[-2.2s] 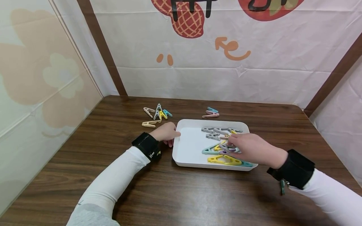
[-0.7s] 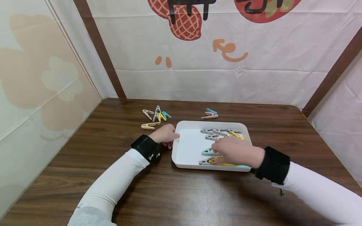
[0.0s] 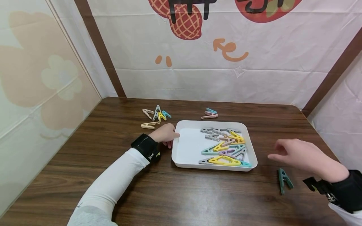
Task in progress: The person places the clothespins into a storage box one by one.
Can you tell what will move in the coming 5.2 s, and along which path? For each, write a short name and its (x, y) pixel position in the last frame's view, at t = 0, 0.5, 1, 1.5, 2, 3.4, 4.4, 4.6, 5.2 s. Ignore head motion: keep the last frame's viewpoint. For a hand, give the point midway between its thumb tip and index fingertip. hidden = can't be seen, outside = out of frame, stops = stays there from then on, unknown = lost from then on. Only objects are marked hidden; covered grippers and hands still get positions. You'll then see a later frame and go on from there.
dark green clothespin: (284, 180) (284, 180) (284, 179) (283, 177) (271, 145) (199, 138) (201, 139) stops
right hand: (264, 155) (275, 179) (279, 184) (279, 180) (264, 151) (194, 138) (194, 135) (195, 124) (200, 112)

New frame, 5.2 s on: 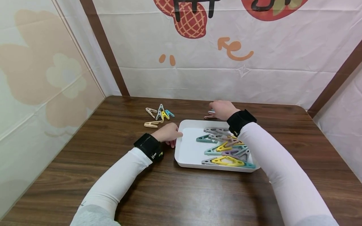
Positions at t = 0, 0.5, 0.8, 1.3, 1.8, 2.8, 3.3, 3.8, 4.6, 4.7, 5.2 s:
pink clothespin: (210, 116) (210, 116) (209, 115) (208, 117) (208, 116) (203, 132) (200, 147) (205, 148) (211, 147) stops
right hand: (204, 112) (204, 113) (203, 114) (201, 115) (202, 114) (196, 131) (194, 147) (198, 147) (196, 139) (197, 135) (205, 117)

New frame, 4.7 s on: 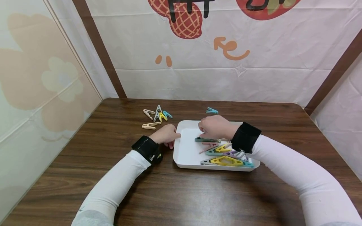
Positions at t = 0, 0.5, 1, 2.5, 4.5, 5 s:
turquoise clothespin: (212, 110) (212, 110) (212, 110) (207, 113) hidden (201, 134)
right hand: (195, 135) (203, 117) (204, 105) (200, 114) (188, 134) (195, 128)

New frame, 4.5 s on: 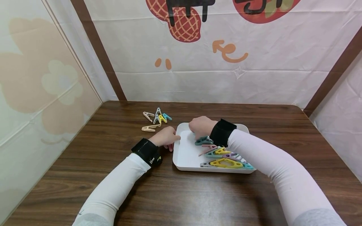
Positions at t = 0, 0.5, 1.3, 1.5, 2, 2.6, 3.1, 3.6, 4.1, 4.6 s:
cream clothespin: (150, 129) (150, 129) (150, 129) (150, 129) (150, 129) (150, 129) (156, 128) (159, 123) (188, 121) (196, 131)
right hand: (188, 136) (194, 130) (241, 137) (239, 140) stops

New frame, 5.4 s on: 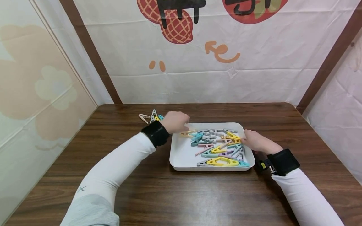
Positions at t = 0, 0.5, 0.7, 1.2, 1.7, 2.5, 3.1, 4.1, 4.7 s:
pale pinkish-beige clothespin: (144, 118) (144, 118) (144, 118) hidden hidden (162, 105) (191, 132) (188, 141) (189, 139)
left hand: (179, 127) (143, 113) (141, 114) (137, 114) (137, 118) (153, 111) (180, 134) (176, 142) (177, 138)

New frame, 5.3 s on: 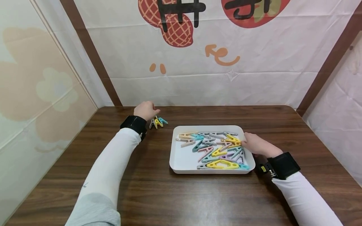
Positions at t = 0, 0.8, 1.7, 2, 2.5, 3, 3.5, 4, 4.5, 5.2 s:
light gray clothespin: hidden hidden (156, 113) (158, 109) (176, 112) (184, 139) (188, 147) stops
left hand: (150, 113) (147, 115) (147, 117) (148, 115) (166, 116) (175, 142) (176, 148) (182, 147) (178, 140) (143, 121)

